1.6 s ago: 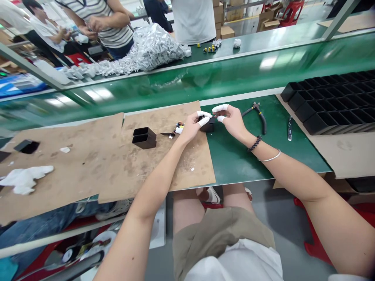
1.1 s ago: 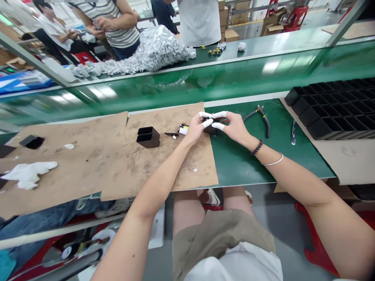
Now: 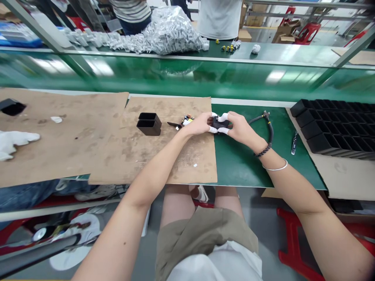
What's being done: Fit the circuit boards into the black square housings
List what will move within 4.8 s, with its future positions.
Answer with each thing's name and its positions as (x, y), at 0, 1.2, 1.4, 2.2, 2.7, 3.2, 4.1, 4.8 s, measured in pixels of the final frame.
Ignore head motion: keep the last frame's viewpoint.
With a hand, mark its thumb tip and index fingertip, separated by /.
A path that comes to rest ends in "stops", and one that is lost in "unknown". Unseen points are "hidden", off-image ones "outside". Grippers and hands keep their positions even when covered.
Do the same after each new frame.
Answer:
black square housing with circuit board: (219, 123) (222, 106) (213, 103) (201, 68) stops
black square housing: (150, 118) (150, 118) (150, 118) (144, 121) (181, 107) (195, 110) (211, 108) (205, 119)
circuit board with black plug cover: (186, 122) (186, 122) (186, 122) (186, 122) (202, 116) (223, 110) (240, 100) (224, 112)
left hand: (218, 134)/(220, 121) (225, 104)/(221, 103) (212, 94)/(221, 108) (165, 115)/(156, 110) (185, 116)/(180, 101) (202, 119)/(200, 108) (219, 116)/(213, 98) (211, 126)/(199, 125)
right hand: (220, 130)/(218, 124) (232, 108)/(234, 107) (226, 115)/(230, 97) (215, 101)/(208, 88) (202, 122)/(199, 118) (224, 112)/(220, 107) (234, 102)/(234, 101) (223, 119)/(224, 111)

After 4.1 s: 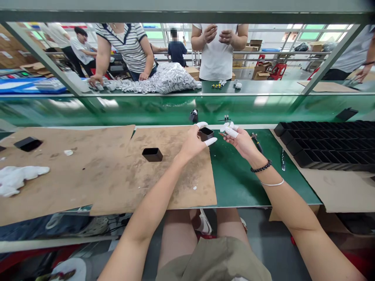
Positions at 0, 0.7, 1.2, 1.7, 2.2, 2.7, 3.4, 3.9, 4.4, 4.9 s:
black square housing: (206, 135) (200, 144) (208, 145) (210, 133) (212, 133) (211, 135) stops
circuit board with black plug cover: (227, 129) (216, 138) (220, 133) (219, 132) (220, 134) (217, 135) (216, 137) stops
left hand: (213, 140)/(206, 127) (207, 149)/(197, 148) (209, 155)/(211, 142) (213, 146)/(212, 126) (214, 146)/(214, 124) (214, 147)/(216, 125) stops
right hand: (223, 130)/(224, 128) (216, 143)/(217, 136) (219, 137)/(221, 130) (217, 144)/(225, 123) (215, 149)/(225, 125) (214, 150)/(222, 126) (212, 153)/(221, 128) (212, 154)/(221, 129) (211, 153)/(219, 130) (212, 151)/(220, 130)

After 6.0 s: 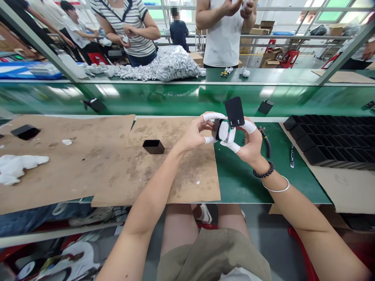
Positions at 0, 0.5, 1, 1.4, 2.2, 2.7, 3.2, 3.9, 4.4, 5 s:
black square housing: (217, 130) (217, 129) (216, 131) (216, 148) (215, 134) (214, 131) (196, 155) (200, 143) (215, 130) (213, 134)
circuit board with black plug cover: (223, 131) (223, 131) (221, 131) (218, 138) (223, 132) (218, 127) hidden hidden hidden hidden
left hand: (219, 141)/(224, 120) (220, 141)/(224, 119) (219, 146)/(221, 123) (213, 154)/(223, 143) (222, 144)/(219, 129) (220, 139)/(214, 128) (191, 121)/(188, 119) (196, 120)/(197, 119) (219, 140)/(217, 129) (219, 143)/(218, 131)
right hand: (220, 142)/(229, 121) (220, 144)/(230, 122) (216, 141)/(222, 120) (232, 130)/(226, 123) (225, 128)/(230, 127) (217, 134)/(221, 128) (194, 160)/(193, 155) (200, 151)/(199, 142) (217, 136)/(217, 123) (217, 136)/(216, 134)

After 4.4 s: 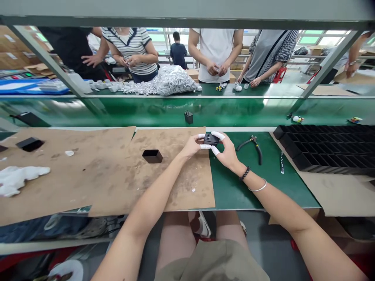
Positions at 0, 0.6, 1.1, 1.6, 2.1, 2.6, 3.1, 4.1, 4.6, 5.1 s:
black square housing: (210, 140) (207, 143) (205, 146) (203, 144) (204, 141) (212, 139) (201, 134) (165, 118) stops
black square housing: (152, 156) (152, 156) (152, 156) (152, 156) (152, 156) (152, 156) (152, 156) (145, 156) (167, 146) (186, 137)
circuit board with black plug cover: (298, 119) (298, 119) (298, 119) (298, 119) (298, 119) (298, 119) (298, 119) (298, 119) (217, 114) (157, 159)
left hand: (213, 149)/(212, 139) (213, 152)/(212, 141) (207, 146)/(211, 141) (198, 133)/(204, 134) (197, 129)/(200, 127) (220, 146)/(212, 129) (200, 125)/(204, 133) (165, 150)/(163, 147) (192, 134)/(186, 138) (191, 143)/(188, 136)
right hand: (211, 145)/(211, 133) (211, 145)/(210, 144) (209, 147)/(209, 147) (207, 147)/(206, 143) (211, 139)/(210, 139) (219, 132)/(215, 137) (217, 138)/(220, 129) (218, 121)/(222, 113) (229, 118)/(230, 116) (203, 156)/(199, 146)

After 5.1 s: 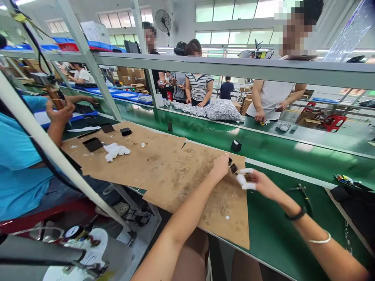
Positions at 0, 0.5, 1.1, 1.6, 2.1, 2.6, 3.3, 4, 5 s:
black square housing: (229, 162) (227, 162) (238, 165) (263, 177) (269, 177) (271, 178) (268, 178) (266, 182) (265, 189)
circuit board with black plug cover: (241, 179) (231, 197) (276, 178) (327, 181) (299, 183) (290, 183) (287, 182) (295, 180) (298, 190)
left hand: (229, 168)/(227, 160) (228, 174)/(226, 157) (240, 175)/(238, 163) (262, 190)/(258, 169) (265, 189)/(263, 168) (264, 188)/(270, 168) (262, 188)/(269, 169) (257, 182)/(259, 176) (258, 196)/(261, 184)
right hand: (242, 185)/(238, 174) (241, 192)/(233, 191) (267, 177)/(261, 176) (274, 179)/(276, 170) (271, 188)/(274, 170) (271, 188)/(272, 172) (267, 188)/(270, 172) (273, 182)/(276, 165) (270, 184)/(273, 182)

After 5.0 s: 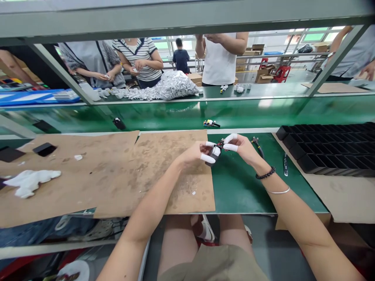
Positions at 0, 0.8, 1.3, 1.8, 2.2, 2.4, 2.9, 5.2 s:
black square housing: (212, 156) (207, 142) (190, 168) (189, 166) (189, 166) (191, 160) (216, 139) (207, 148)
left hand: (215, 163)/(219, 150) (188, 133)/(186, 127) (181, 139)/(180, 133) (181, 140)/(182, 134) (181, 140)/(183, 135) (182, 139)/(184, 134) (217, 148)/(212, 131) unknown
right hand: (222, 148)/(226, 145) (207, 149)/(211, 144) (192, 172)/(189, 167) (194, 168)/(186, 166) (193, 167)/(188, 163) (195, 165)/(191, 159) (219, 139)/(217, 138) (209, 158)/(204, 144)

